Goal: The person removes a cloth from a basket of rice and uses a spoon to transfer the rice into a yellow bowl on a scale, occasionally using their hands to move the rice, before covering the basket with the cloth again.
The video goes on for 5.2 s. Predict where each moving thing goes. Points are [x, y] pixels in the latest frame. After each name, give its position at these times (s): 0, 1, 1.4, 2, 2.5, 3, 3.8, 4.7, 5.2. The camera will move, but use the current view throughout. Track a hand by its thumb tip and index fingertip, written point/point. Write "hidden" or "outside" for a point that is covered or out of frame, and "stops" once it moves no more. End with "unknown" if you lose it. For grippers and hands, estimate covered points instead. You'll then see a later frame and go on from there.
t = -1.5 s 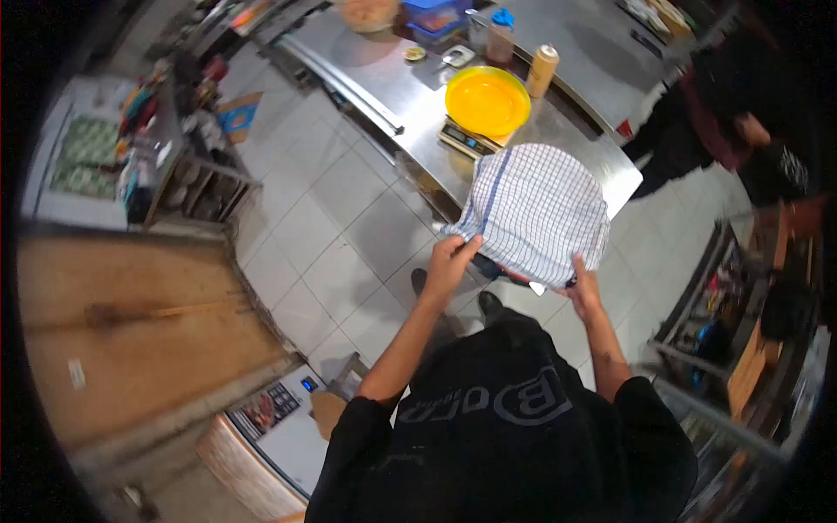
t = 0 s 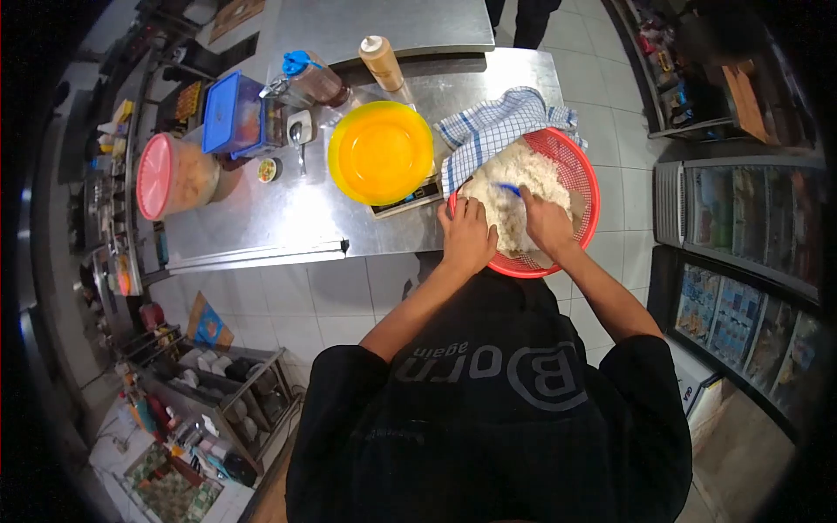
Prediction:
blue plastic spoon: [513, 190] [570, 198] [575, 205] [567, 219] [565, 211] [566, 206] hidden [541, 197] [541, 197]
left hand: [494, 225]/[482, 204] [499, 201]/[501, 193] [500, 199]/[498, 197] [518, 192]/[517, 187] [513, 193]/[514, 183] [485, 215]/[483, 207] [493, 222]/[490, 215] [458, 203]/[449, 200] [461, 204]/[455, 203]
right hand: [534, 209]/[524, 185] [587, 215]/[587, 195] [587, 225]/[583, 200] [578, 235]/[575, 221] [570, 229]/[568, 212] [564, 225]/[563, 208] [511, 156]/[507, 146] [477, 197]/[472, 187] [480, 223]/[467, 208]

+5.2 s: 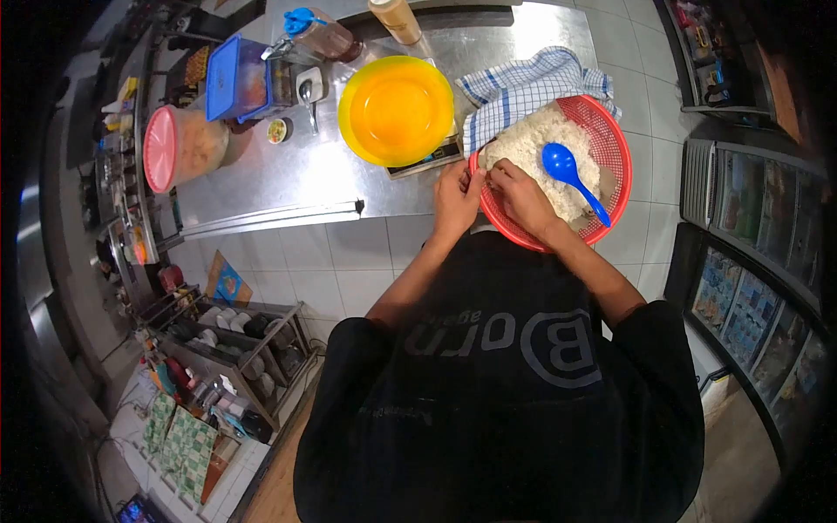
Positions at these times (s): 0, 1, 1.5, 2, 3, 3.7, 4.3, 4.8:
small clump of rice: hidden hidden [464, 186] [465, 200] [502, 202] [502, 201] [502, 200] [534, 184]
left hand: [483, 168]/[477, 166] [480, 144]/[495, 153] [473, 152]/[475, 171] [477, 165]/[474, 184] [522, 171]/[512, 190] [522, 170]/[514, 190] [521, 172]/[513, 190] [542, 158]/[550, 169]
right hand: [503, 189]/[489, 173] [521, 171]/[514, 163] [532, 180]/[529, 173] [518, 201]/[516, 197] [578, 131]/[573, 119] [582, 135]/[574, 120] [594, 141]/[587, 128] [562, 169]/[559, 164]

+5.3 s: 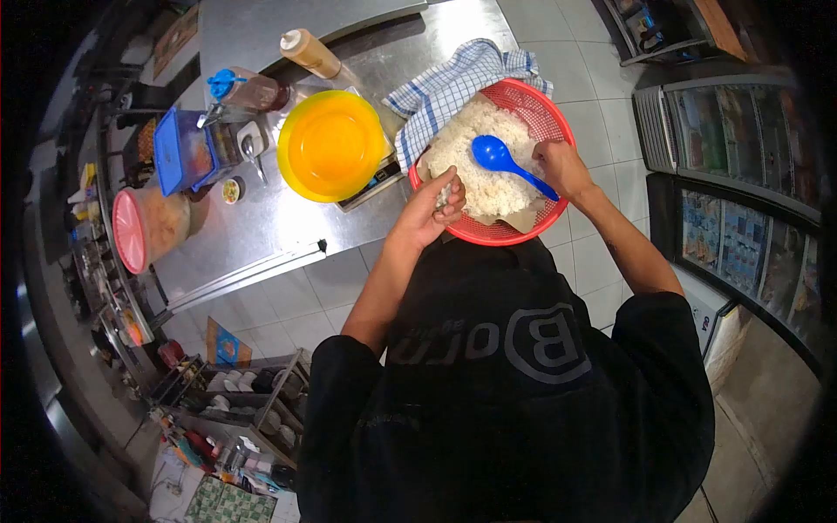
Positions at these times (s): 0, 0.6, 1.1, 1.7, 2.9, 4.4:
blue plastic spoon: [504, 161] [504, 161] [504, 161] [504, 161] [504, 161] [495, 142]
small clump of rice: [443, 197] [488, 194] [433, 203] [461, 202] hidden hidden
left hand: [454, 166]/[454, 184] [494, 161]/[509, 167] [444, 173]/[445, 191] [466, 172]/[474, 183] outside [482, 195]/[469, 182]
right hand: [546, 161]/[540, 154] [508, 182]/[496, 172] [542, 173]/[541, 165] [503, 179]/[497, 169] outside [524, 157]/[510, 127]

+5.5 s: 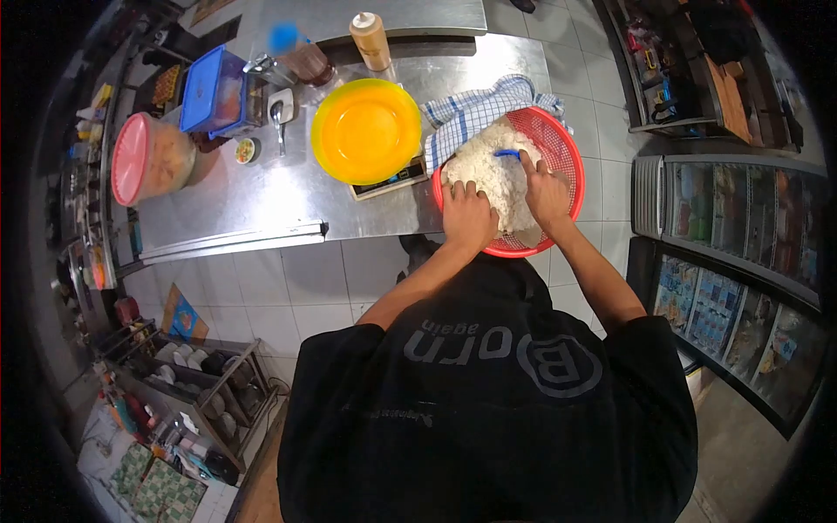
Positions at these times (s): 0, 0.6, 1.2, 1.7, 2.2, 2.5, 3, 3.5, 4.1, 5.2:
blue plastic spoon: [511, 153] [517, 175] [512, 184] [521, 184] [477, 152] [444, 132] [382, 98] [524, 161] [511, 173] [504, 180]
left hand: [494, 213]/[478, 193] [495, 204]/[484, 181] [493, 205]/[478, 186] [516, 182]/[502, 156] [521, 158]/[514, 166] [412, 109]/[408, 115] [333, 99]/[328, 93] [336, 116]/[318, 87] [460, 186]/[455, 163] [482, 204]/[474, 187]
right hand: [538, 178]/[526, 150] [534, 186]/[518, 164] [522, 188]/[512, 179] [525, 188]/[516, 180] [525, 180]/[529, 189] [419, 127]/[421, 127] [404, 112]/[379, 85] [548, 173]/[529, 150] [538, 182]/[515, 163] [512, 183]/[502, 177]

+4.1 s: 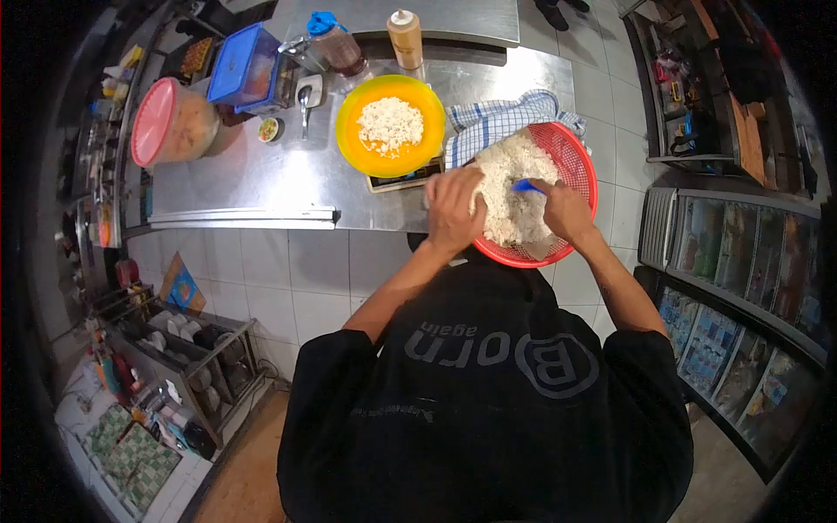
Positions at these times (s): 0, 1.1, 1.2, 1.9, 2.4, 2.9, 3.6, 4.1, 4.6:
blue plastic spoon: [527, 186] [520, 191] [522, 196] [541, 195] [475, 156] [394, 119] [542, 165] [547, 178] [532, 196]
left hand: [477, 191]/[475, 167] [496, 212]/[489, 194] [494, 210]/[489, 195] [530, 194]/[523, 167] [524, 165]/[516, 174] [368, 100]/[361, 83] [472, 165]/[470, 146] [516, 194]/[510, 189] [502, 210]/[491, 196]
right hand: [552, 197]/[532, 176] [527, 195]/[517, 189] [530, 201]/[522, 196] [543, 202]/[533, 195] [525, 180]/[528, 191] [413, 130]/[396, 110] [570, 186]/[556, 158] [566, 183]/[556, 168] [546, 205]/[548, 200]

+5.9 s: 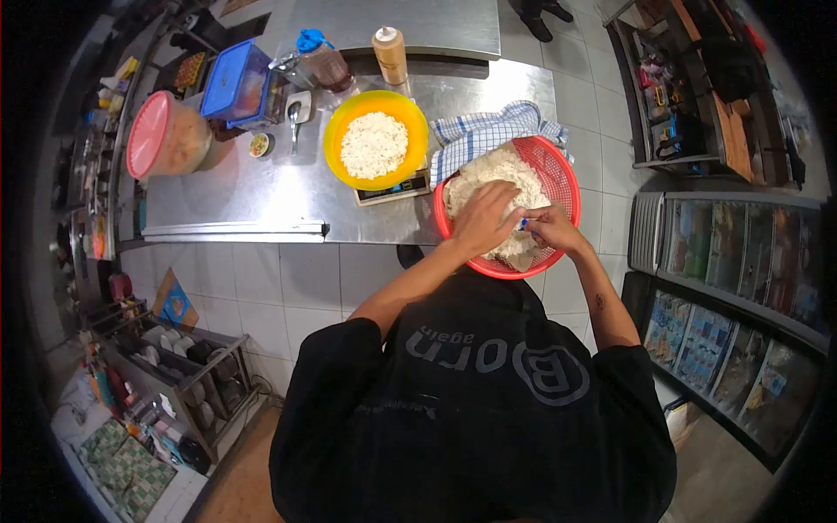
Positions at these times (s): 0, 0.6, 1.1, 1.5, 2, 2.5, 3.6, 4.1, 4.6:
blue plastic spoon: [524, 222] [474, 164] [412, 104] [531, 193] [509, 193] [494, 201] [506, 221] [522, 226] hidden
left hand: [520, 205]/[516, 187] [433, 133]/[432, 136] [358, 121]/[344, 107] [426, 151]/[412, 126] [481, 217]/[475, 211] [476, 219]/[465, 207] [473, 219]/[470, 216] [519, 214]/[516, 199] [453, 153]/[448, 150]
right hand: [526, 219]/[518, 218] [440, 152]/[438, 150] [438, 130]/[421, 91] [549, 201]/[537, 183] [536, 200]/[522, 181] [522, 222]/[505, 198] [509, 224]/[501, 218] [523, 224]/[515, 223] [455, 164]/[459, 174]

